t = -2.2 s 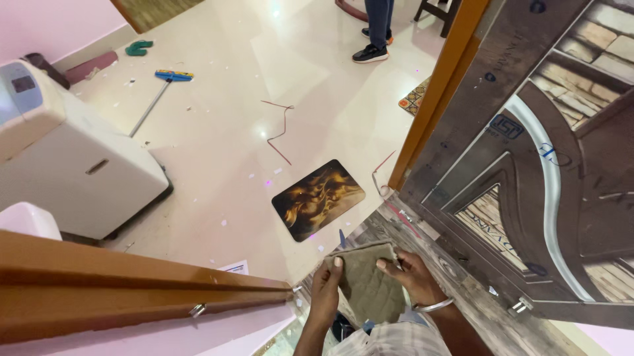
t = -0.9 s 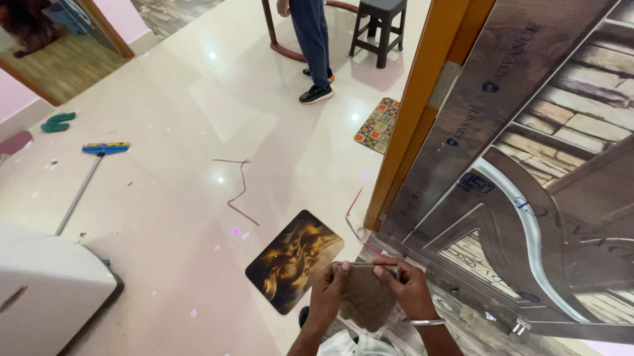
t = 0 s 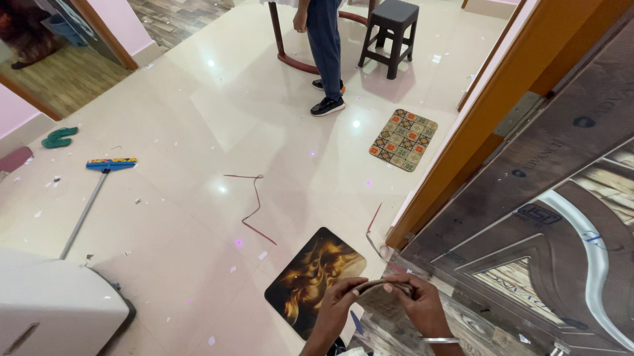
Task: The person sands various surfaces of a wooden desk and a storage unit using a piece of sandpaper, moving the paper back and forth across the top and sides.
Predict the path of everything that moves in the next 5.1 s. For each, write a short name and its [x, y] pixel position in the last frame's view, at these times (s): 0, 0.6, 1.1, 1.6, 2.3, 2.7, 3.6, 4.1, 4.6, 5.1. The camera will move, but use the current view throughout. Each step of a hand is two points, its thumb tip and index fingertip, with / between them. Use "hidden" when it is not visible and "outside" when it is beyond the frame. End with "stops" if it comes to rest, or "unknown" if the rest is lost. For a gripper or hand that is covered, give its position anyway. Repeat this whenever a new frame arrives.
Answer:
folded brown sanding cloth: [381, 298] [373, 295] [380, 278] [384, 225] [387, 152] [381, 112] [445, 55] [476, 24] [547, 19] [626, 16]
left hand: [357, 290]/[365, 281] [355, 292]/[360, 282] [366, 255]/[368, 257] [377, 205]/[377, 205] [383, 128]/[384, 130] [382, 94]/[382, 92] [450, 33]/[454, 35] [482, 7]/[480, 14] [549, 9]/[555, 11] [626, 8]/outside
right hand: [388, 287]/[387, 280] [377, 295]/[377, 286] [392, 264]/[392, 255] [393, 207]/[393, 204] [389, 158]/[391, 159] [380, 123]/[382, 123] [437, 65]/[441, 72] [469, 30]/[472, 36] [544, 27]/[543, 29] [618, 20]/[618, 25]

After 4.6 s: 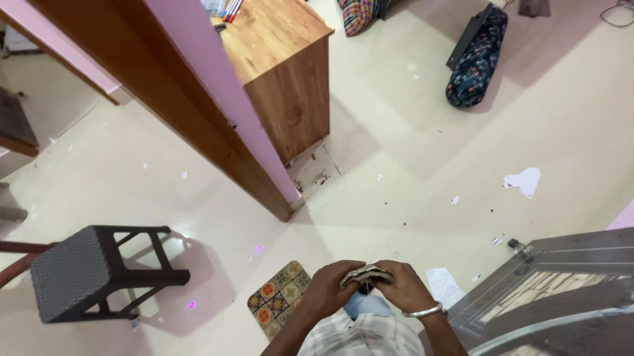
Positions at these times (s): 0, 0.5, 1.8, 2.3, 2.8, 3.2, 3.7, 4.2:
folded brown sanding cloth: [366, 275] [399, 152] outside [321, 17] [293, 69] [268, 78] [268, 103] [267, 107]
left hand: [363, 282]/[364, 262] [395, 153]/[399, 140] outside [321, 31]/[315, 31] [296, 80]/[295, 66] [281, 91]/[272, 81] [275, 114]/[258, 109] [277, 116]/[260, 114]
right hand: [373, 280]/[369, 274] [396, 160]/[399, 160] outside [326, 14]/[321, 17] [301, 83]/[292, 73] [279, 96]/[271, 86] [276, 107]/[262, 107] [278, 109]/[264, 108]

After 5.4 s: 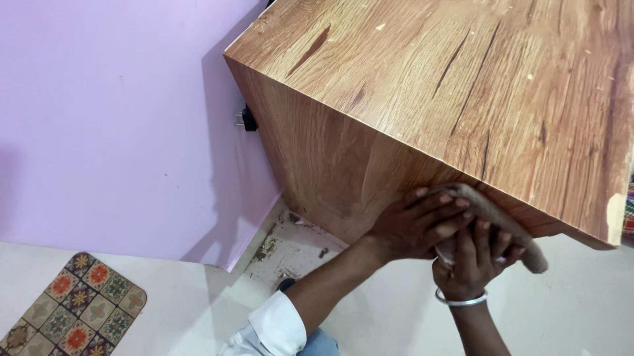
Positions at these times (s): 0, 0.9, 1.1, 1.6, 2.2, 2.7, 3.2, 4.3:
folded brown sanding cloth: [480, 223] [294, 157] [280, 158] [352, 210] [375, 223] [323, 203] [435, 225] [414, 247]
left hand: [458, 237]/[464, 213] [303, 173]/[271, 151] [303, 179]/[271, 158] [352, 238]/[337, 205] [359, 246]/[358, 213] [326, 220]/[305, 195] [410, 231]/[422, 218] [390, 275]/[394, 238]
right hand: [448, 247]/[466, 221] [295, 183]/[277, 161] [269, 177]/[258, 157] [342, 233]/[336, 214] [362, 243]/[362, 223] [319, 220]/[311, 202] [405, 243]/[422, 217] [395, 261]/[396, 240]

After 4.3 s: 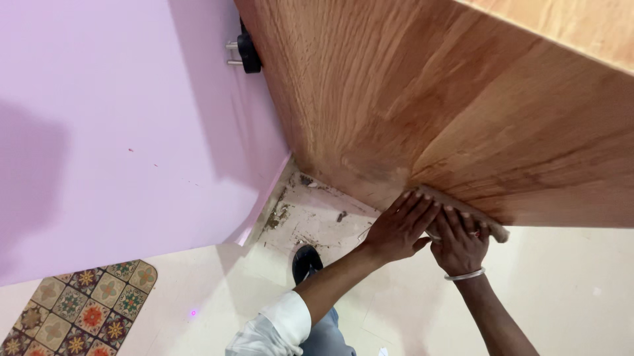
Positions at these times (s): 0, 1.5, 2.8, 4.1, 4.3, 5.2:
folded brown sanding cloth: [458, 212] [346, 135] [508, 167] [504, 109] outside outside
left hand: [428, 244]/[434, 202] [355, 160]/[316, 126] [465, 221]/[459, 151] [490, 234]/[464, 63] [451, 20]/outside outside
right hand: [433, 227]/[434, 204] [348, 165]/[329, 136] [473, 204]/[474, 165] [495, 174]/[463, 87] [441, 43]/outside outside

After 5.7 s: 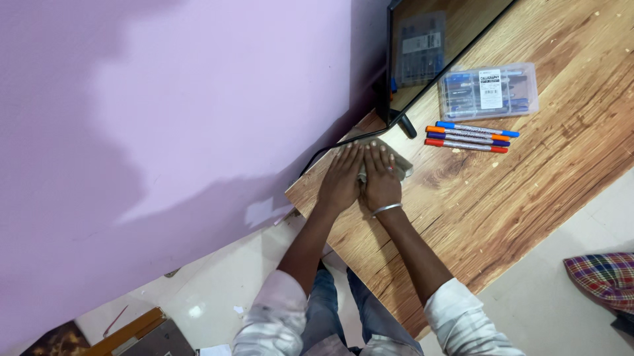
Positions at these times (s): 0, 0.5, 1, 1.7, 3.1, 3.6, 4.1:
folded brown sanding cloth: [377, 161] [346, 183] [325, 184] [361, 243] [433, 265] [408, 305] [503, 228]
left hand: [355, 178]/[363, 149] [328, 209]/[331, 174] [311, 212]/[310, 177] [343, 268]/[343, 232] [408, 288]/[420, 256] [380, 321]/[392, 293] [482, 255]/[488, 219]
right hand: [363, 177]/[368, 147] [334, 206]/[337, 174] [317, 211]/[315, 179] [354, 271]/[352, 235] [421, 292]/[428, 259] [404, 331]/[400, 294] [495, 259]/[496, 220]

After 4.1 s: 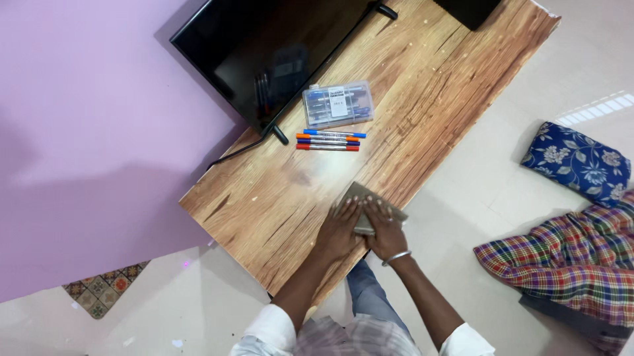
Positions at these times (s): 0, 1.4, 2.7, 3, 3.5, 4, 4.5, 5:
folded brown sanding cloth: [371, 209] [358, 199] [379, 180] stops
bunch of colored markers: [329, 140] [329, 140] [314, 156] [295, 180] [238, 185] [219, 193] [224, 198] [224, 198]
left hand: [356, 233]/[358, 203] [364, 235]/[345, 205] [325, 172]/[318, 167] [309, 195]/[299, 189] [252, 197]/[241, 194] [231, 207]/[217, 202] [261, 192]/[250, 187] [352, 135]/[334, 133]
right hand: [369, 236]/[365, 202] [370, 222]/[348, 196] [331, 164]/[318, 155] [313, 187]/[299, 178] [254, 195]/[240, 185] [237, 205]/[222, 194] [289, 167]/[282, 150] [352, 107]/[351, 82]

